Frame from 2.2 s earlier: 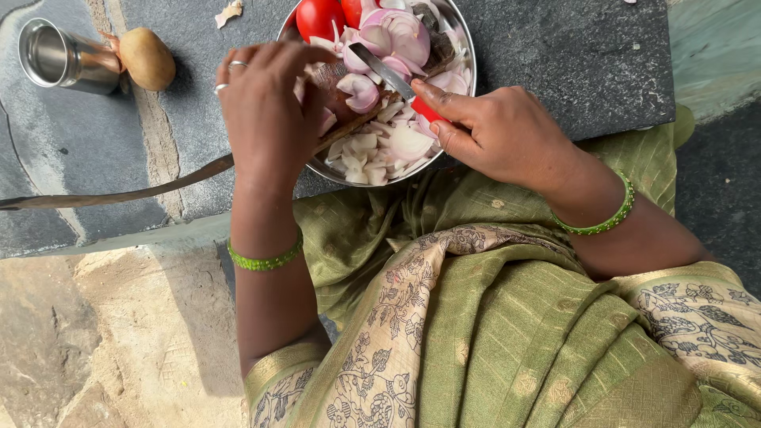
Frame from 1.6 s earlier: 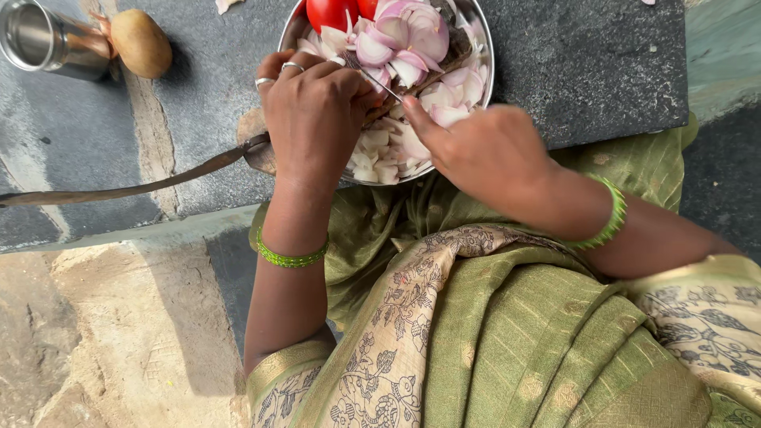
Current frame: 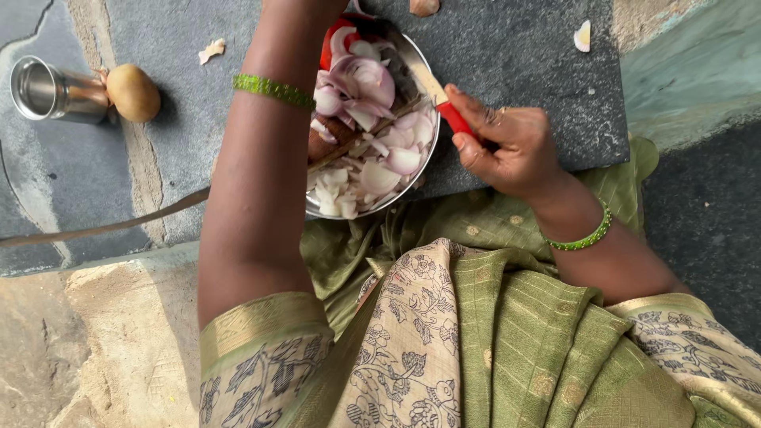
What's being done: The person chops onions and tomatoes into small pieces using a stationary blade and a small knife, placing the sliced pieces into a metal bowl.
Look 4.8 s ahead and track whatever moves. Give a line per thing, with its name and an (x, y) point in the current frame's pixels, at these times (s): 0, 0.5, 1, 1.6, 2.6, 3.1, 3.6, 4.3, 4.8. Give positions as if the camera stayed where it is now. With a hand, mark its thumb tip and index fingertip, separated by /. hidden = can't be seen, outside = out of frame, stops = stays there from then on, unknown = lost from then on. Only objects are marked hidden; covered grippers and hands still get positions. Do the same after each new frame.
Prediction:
small red-handled knife: (441, 101) (470, 105) (439, 127) (361, 121) (347, 121) (351, 124) (347, 133) (374, 129) (388, 107)
peeled red onion wedge: hidden hidden (314, 134) (341, 121) (333, 128) stops
right hand: (461, 134)/(453, 92) (477, 123)/(495, 120) (460, 148)/(445, 120) (395, 166)/(373, 120) (385, 169)/(359, 128) (392, 175)/(365, 130) (389, 187)/(359, 139) (399, 155)/(375, 118) (411, 124)/(383, 90)

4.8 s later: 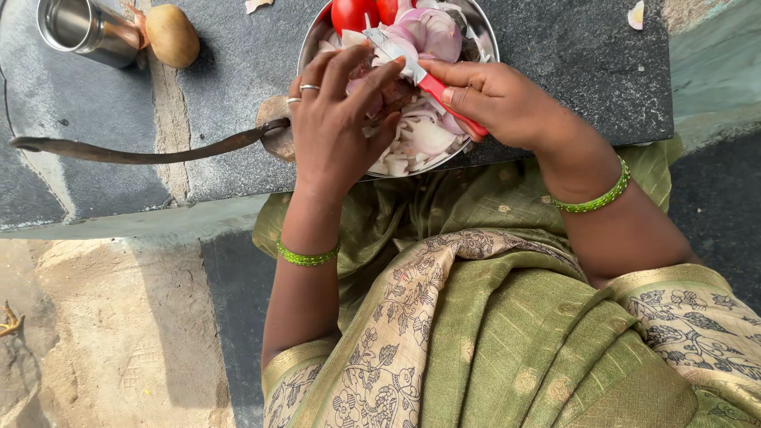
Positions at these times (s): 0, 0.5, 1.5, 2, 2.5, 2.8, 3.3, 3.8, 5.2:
small red-handled knife: (423, 78) (423, 94) (385, 95) (388, 95) (388, 102) (391, 108) (397, 108) (391, 113) (419, 101)
peeled red onion wedge: (363, 93) (377, 94) (379, 104) (376, 99) (376, 103) (378, 106) (375, 103) stops
left hand: (394, 117)/(395, 63) (385, 114)/(377, 87) (367, 99)/(369, 96) (368, 91)/(361, 95) (367, 93)/(357, 101) (369, 97)/(357, 102) (364, 98)/(353, 100) (362, 95)/(351, 101) (372, 109)/(364, 83)
right hand: (446, 98)/(420, 61) (452, 121)/(431, 84) (420, 141)/(396, 96) (424, 145)/(400, 95) (423, 146)/(395, 100) (428, 170)/(406, 115) (435, 156)/(409, 103) (427, 163)/(400, 112) (444, 129)/(423, 88)

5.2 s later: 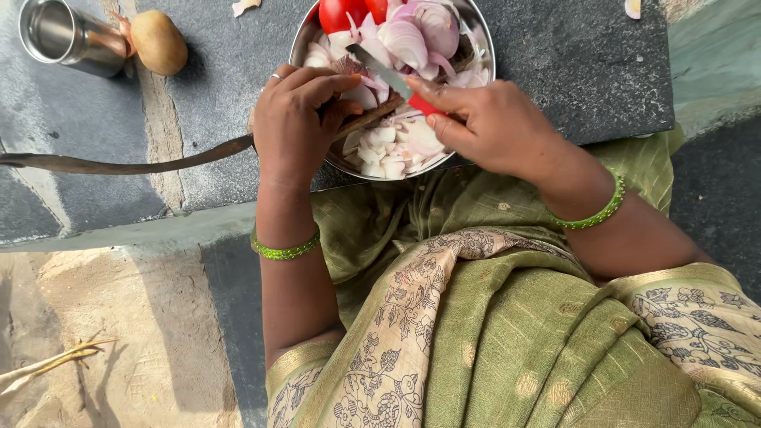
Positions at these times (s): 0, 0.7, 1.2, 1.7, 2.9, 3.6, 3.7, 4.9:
small red-handled knife: (408, 94) (380, 110) (411, 98) (412, 113) (483, 61) (435, 109) (435, 109) (365, 114)
peeled red onion half: (434, 29) (434, 29) (434, 29) (411, 36) (346, 109) (287, 109) (286, 102) (314, 129)
left hand: (361, 104)/(352, 78) (363, 93)/(342, 96) (345, 84)/(338, 77) (409, 31)/(409, 1) (367, 115)/(355, 70) (309, 113)/(292, 89) (309, 111)/(292, 85) (331, 111)/(317, 118)
right hand: (435, 121)/(411, 81) (405, 142)/(389, 106) (438, 131)/(411, 97) (455, 129)/(439, 124) (524, 63)/(508, 57) (454, 119)/(455, 100) (455, 121)/(455, 100) (392, 139)/(379, 119)

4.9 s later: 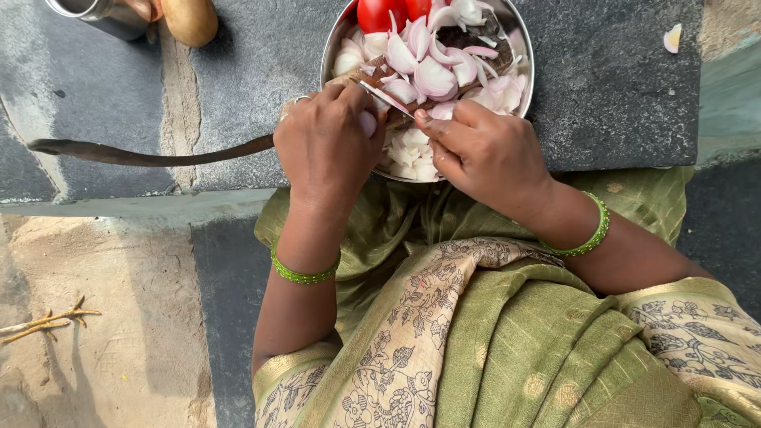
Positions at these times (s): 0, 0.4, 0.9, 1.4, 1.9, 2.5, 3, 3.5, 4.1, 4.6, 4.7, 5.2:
small red-handled knife: (407, 112) (421, 115) (528, 81) (503, 94) (478, 94) (509, 115) (453, 122) (441, 90) (446, 112) (416, 89) (420, 87) (424, 79)
peeled red onion half: (365, 121) (364, 118) (373, 108) (384, 94) (383, 123) (378, 92) (336, 101) (365, 106) (398, 87) (397, 93) (411, 88) (325, 90)
left hand: (373, 105)/(358, 110) (373, 99)/(356, 106) (444, 94)/(440, 94) (403, 81)/(407, 71) (402, 121)/(386, 90) (392, 84)/(381, 64) (311, 72)/(327, 70) (259, 76)/(353, 64) (382, 105)/(397, 64) (396, 115)/(401, 76) (401, 112)/(407, 77) (336, 63)/(341, 58)
right hand: (431, 141)/(420, 119) (450, 146)/(442, 128) (550, 100)/(538, 72) (518, 114)/(507, 93) (485, 109)/(483, 92) (517, 131)/(508, 121) (470, 151)/(472, 141) (454, 120)/(457, 112) (470, 143)/(452, 99) (450, 149)/(432, 89) (449, 143)/(428, 82) (444, 125)/(428, 84)

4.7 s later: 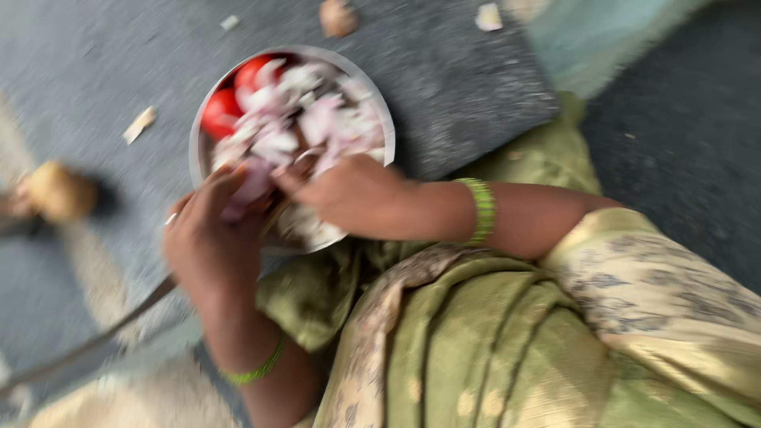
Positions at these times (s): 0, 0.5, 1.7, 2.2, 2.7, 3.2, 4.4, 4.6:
small red-handled knife: (271, 170) (267, 165) (273, 182) (284, 180) (296, 190) (279, 182) (332, 178) (352, 170)
peeled red onion half: (250, 187) (223, 191) (246, 198) (243, 194) (244, 197) (242, 193) hidden hidden
left hand: (261, 203)/(242, 178) (221, 165)/(227, 154) (258, 215)/(230, 181) (259, 209)/(225, 176) (256, 208)/(224, 178) (253, 204)/(221, 176) (217, 188)/(191, 164) (245, 174)/(228, 129)
right hand: (327, 198)/(276, 162) (310, 189)/(277, 164) (324, 216)/(282, 184) (335, 206)/(294, 180) (345, 212)/(295, 179) (333, 215)/(286, 181) (371, 193)/(332, 175) (393, 187)/(350, 163)

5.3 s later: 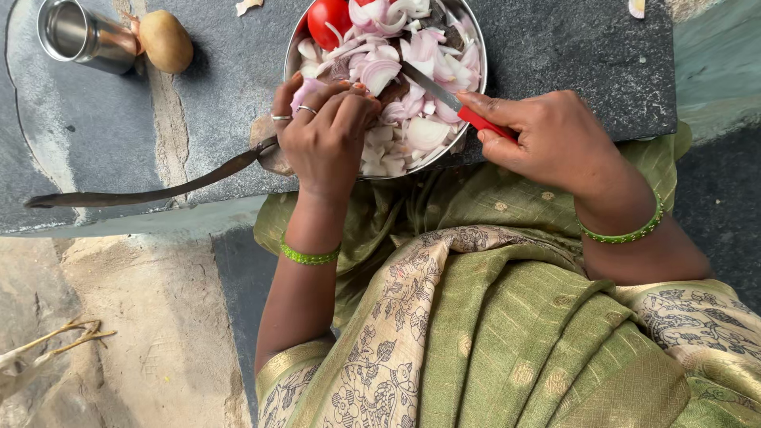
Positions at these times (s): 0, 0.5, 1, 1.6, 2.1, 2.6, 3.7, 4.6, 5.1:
small red-handled knife: (459, 109) (434, 102) (388, 75) (409, 90) (374, 86) (368, 87) (348, 91) (351, 90) (368, 117)
peeled red onion half: (308, 95) (306, 88) (319, 92) (333, 98) (348, 84) (343, 89) (323, 95) stops
left hand: (375, 94)/(362, 105) (377, 101)/(368, 67) (382, 88)/(378, 86) (349, 111)/(312, 59) (362, 102)/(333, 65) (359, 101)/(331, 63) (351, 97)/(329, 82) (340, 114)/(314, 78) (344, 111)/(314, 84)
right hand: (486, 134)/(460, 98) (460, 133)/(432, 89) (425, 127)/(405, 79) (436, 135)/(412, 96) (408, 144)/(389, 86) (408, 141)/(383, 87) (349, 137)/(344, 101) (392, 152)/(366, 95) (408, 161)/(382, 113)

